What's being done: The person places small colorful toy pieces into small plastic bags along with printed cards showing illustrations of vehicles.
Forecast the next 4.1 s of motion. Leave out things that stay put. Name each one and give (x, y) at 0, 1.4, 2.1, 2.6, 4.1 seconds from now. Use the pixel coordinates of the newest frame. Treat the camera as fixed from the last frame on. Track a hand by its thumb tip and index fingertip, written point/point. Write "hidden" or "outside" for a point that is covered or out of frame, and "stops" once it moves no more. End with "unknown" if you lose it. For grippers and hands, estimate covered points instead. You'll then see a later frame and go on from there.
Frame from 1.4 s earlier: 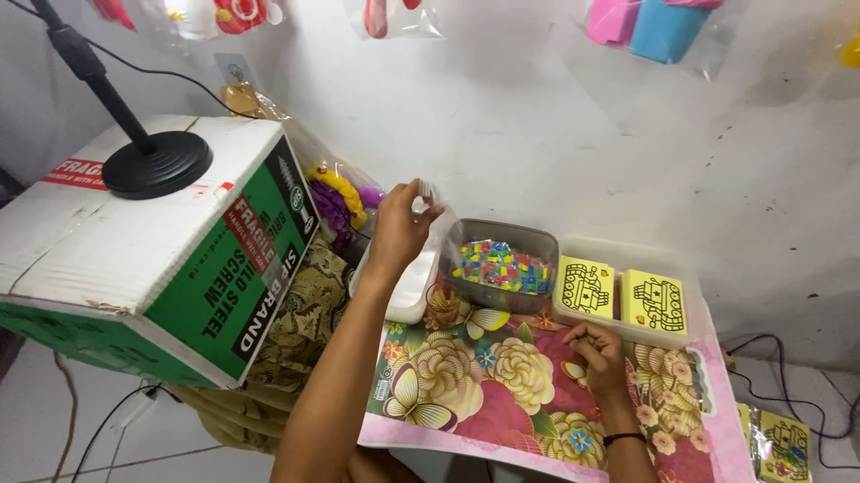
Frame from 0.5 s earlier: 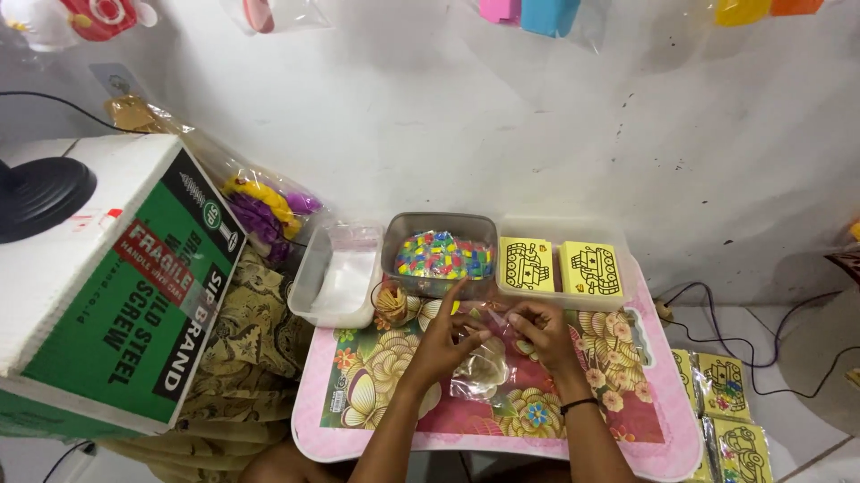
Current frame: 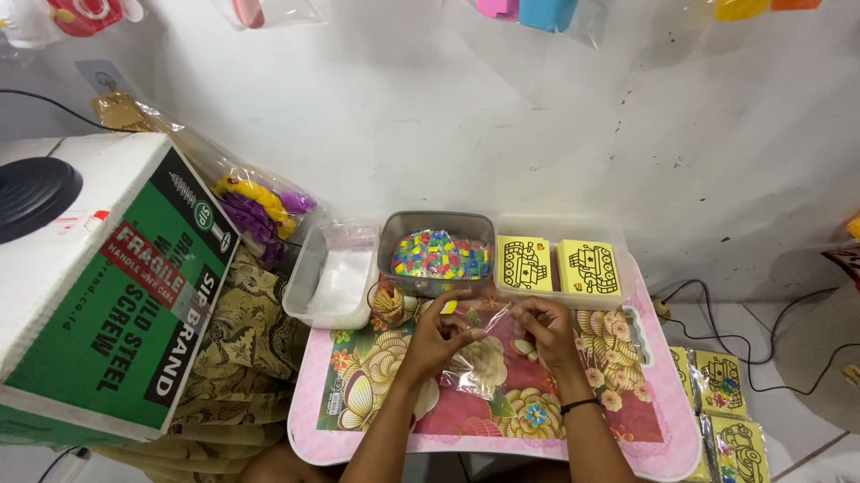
small clear plastic bag: (477, 352) (464, 345) (461, 343) (457, 347) (460, 368)
yellow card with tank drawing: (587, 268) (570, 260) (566, 261) (569, 266) (553, 288)
left hand: (482, 336)/(469, 291) (470, 330)/(472, 317) (470, 329)/(468, 319) (467, 333)/(464, 319) (475, 346)/(472, 322)
right hand: (514, 307)/(511, 314) (564, 274)/(590, 264) (583, 258)/(587, 264) (593, 299)/(590, 270) (577, 296)/(602, 277)

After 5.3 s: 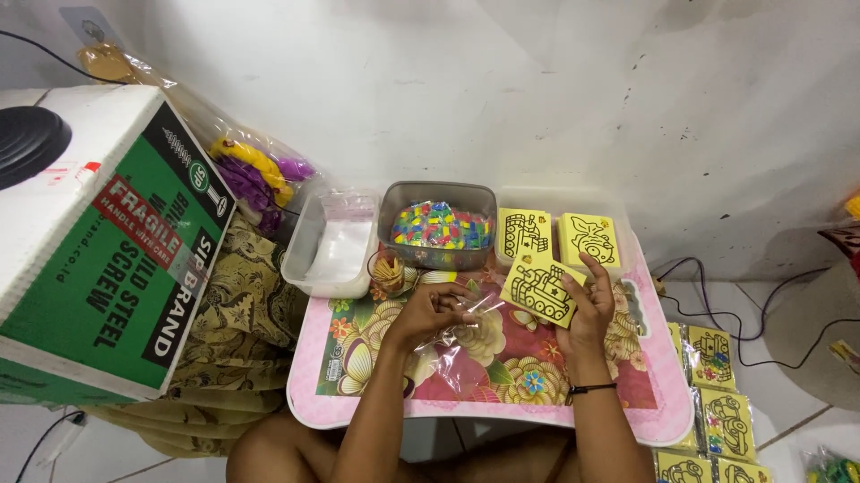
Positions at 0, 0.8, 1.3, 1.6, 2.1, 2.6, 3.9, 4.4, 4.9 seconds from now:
small clear plastic bag: (457, 338) (452, 345) (451, 347) (452, 349) (453, 340) (457, 309) (475, 295) (482, 294) (485, 289)
yellow card with tank drawing: (543, 288) (522, 308) (522, 309) (515, 311) (510, 305) (504, 286) (477, 291) stops
left hand: (471, 319)/(471, 297) (470, 315)/(473, 300) (470, 309)/(472, 301) (473, 312)/(475, 303) (462, 291)/(475, 291) (436, 278)/(465, 281) (464, 288)/(460, 265) (457, 288)/(456, 262) (453, 283)/(450, 259)
right hand: (569, 279)/(585, 258) (542, 280)/(547, 256) (542, 282)/(545, 259) (529, 283)/(541, 271) (520, 293)/(533, 263) (540, 278)/(543, 268) (510, 297)/(512, 293) (506, 300)/(508, 291) (546, 271)/(525, 282)

